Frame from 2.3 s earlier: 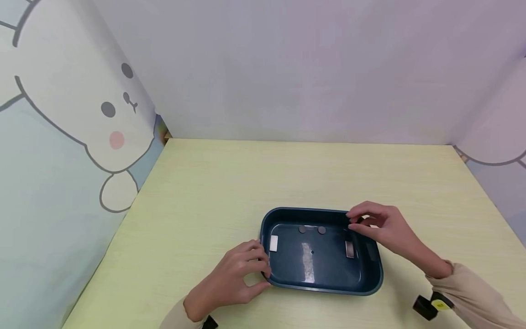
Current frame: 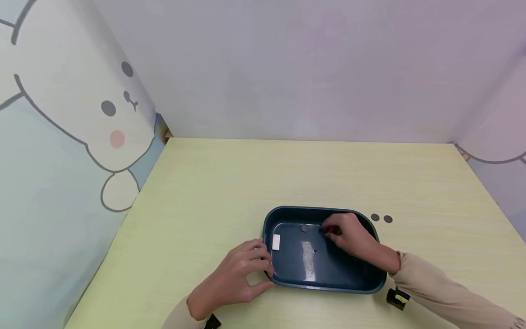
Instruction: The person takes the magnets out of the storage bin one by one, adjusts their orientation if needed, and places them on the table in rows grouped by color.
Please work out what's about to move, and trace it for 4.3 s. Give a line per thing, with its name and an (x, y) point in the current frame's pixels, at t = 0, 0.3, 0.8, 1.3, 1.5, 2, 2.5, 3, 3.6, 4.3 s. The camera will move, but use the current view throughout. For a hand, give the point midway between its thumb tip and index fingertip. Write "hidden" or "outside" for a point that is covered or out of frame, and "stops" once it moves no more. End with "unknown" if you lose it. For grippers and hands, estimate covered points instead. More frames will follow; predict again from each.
round black magnet: (323, 228) (322, 229) (324, 232) (324, 234) (323, 234) (323, 236) (327, 234) (332, 232) (342, 231) (355, 227)
right hand: (326, 234) (325, 235) (326, 238) (324, 241) (326, 242) (325, 242) (331, 241) (334, 238) (344, 237) (357, 233)

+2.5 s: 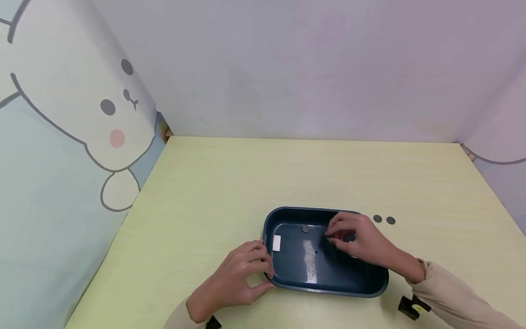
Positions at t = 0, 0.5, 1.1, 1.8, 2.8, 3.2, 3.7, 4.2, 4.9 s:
round black magnet: (328, 237) (333, 234) (344, 233) (357, 230) (373, 231) (382, 231) (389, 231) (400, 228) (407, 227)
right hand: (332, 243) (335, 241) (346, 240) (359, 236) (378, 237) (387, 238) (394, 237) (405, 235) (413, 232)

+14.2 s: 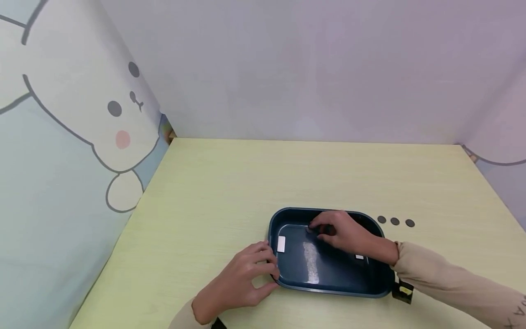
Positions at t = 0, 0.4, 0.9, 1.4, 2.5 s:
round black magnet: (311, 229) (311, 231) (317, 238) (319, 241) (330, 241)
right hand: (316, 235) (315, 239) (320, 245) (323, 248) (334, 245)

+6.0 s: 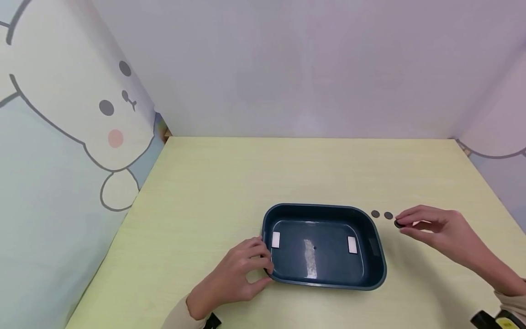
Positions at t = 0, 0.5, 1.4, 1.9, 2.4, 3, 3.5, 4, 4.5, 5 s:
round black magnet: (399, 224) (407, 222) (421, 217) (420, 217) (418, 220) stops
right hand: (406, 230) (414, 227) (426, 221) (427, 221) (426, 224) (424, 224) (424, 225) (424, 225) (425, 224) (421, 215)

